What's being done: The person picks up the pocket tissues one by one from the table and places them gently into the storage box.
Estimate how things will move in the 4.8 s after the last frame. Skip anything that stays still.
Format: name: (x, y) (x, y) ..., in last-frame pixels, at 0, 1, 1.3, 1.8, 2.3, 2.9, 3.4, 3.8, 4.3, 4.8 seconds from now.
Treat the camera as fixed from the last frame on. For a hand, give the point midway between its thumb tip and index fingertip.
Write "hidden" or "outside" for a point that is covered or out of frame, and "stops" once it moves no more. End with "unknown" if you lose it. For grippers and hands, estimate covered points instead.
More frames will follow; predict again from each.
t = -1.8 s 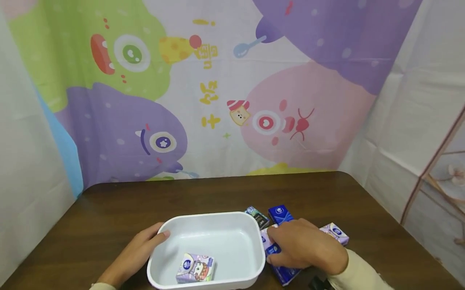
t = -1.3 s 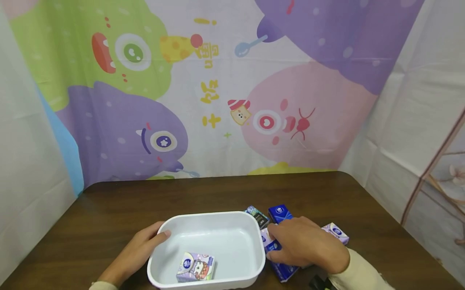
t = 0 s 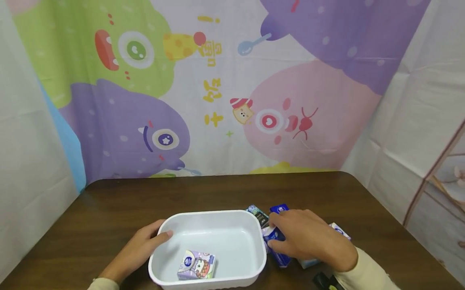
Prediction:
dark blue pocket tissue pack: (278, 248) (271, 235) (267, 234) (262, 233) (248, 232) (234, 246) (236, 252) (235, 257) (232, 262) (233, 261)
right hand: (266, 232) (258, 227) (255, 226) (250, 227) (234, 228) (220, 243) (224, 250) stops

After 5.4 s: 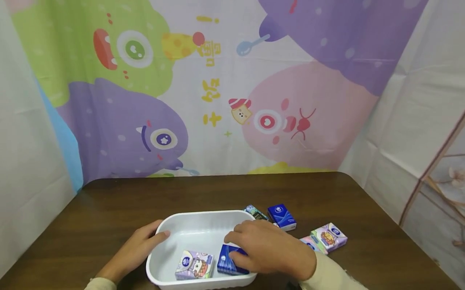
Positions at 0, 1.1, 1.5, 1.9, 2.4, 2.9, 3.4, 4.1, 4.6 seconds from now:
dark blue pocket tissue pack: (282, 217) (282, 217) (282, 217) (282, 217) (282, 217) (278, 211) (273, 212) stops
right hand: (227, 243) (238, 223) (247, 214) (255, 212) (264, 208) (273, 208) stops

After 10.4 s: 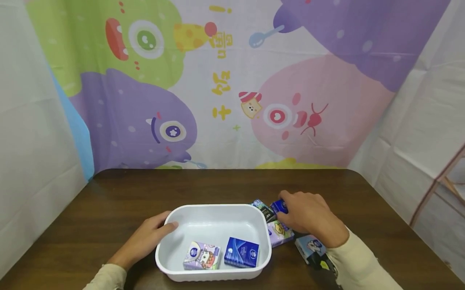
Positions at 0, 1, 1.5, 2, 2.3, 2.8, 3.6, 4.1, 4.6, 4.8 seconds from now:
dark blue pocket tissue pack: (280, 208) (278, 213) (274, 214) (271, 214) (269, 216) (265, 219) (259, 221) (256, 223) (249, 231) (247, 235)
right hand: (276, 204) (270, 205) (266, 207) (263, 207) (262, 208) (257, 210) (250, 212) (246, 214) (239, 222) (239, 226)

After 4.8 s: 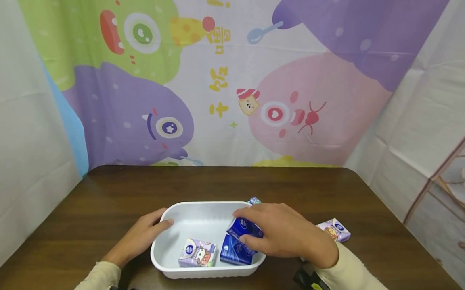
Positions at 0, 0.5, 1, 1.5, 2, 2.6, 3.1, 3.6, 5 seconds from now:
dark blue pocket tissue pack: (244, 233) (243, 238) (242, 242) (241, 245) (241, 248) stops
right hand: (236, 224) (233, 231) (233, 236) (232, 238) (231, 242) (233, 239) (234, 235) (239, 224) (265, 204)

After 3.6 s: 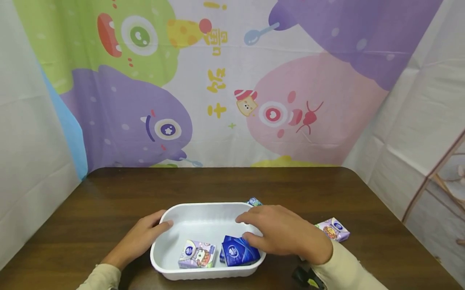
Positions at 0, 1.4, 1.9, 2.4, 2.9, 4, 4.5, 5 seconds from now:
black and green pocket tissue pack: (255, 203) (255, 203) (259, 207) stops
right hand: (238, 225) (264, 204) (259, 208) (257, 210) (257, 210) (260, 210) (259, 213) (258, 208)

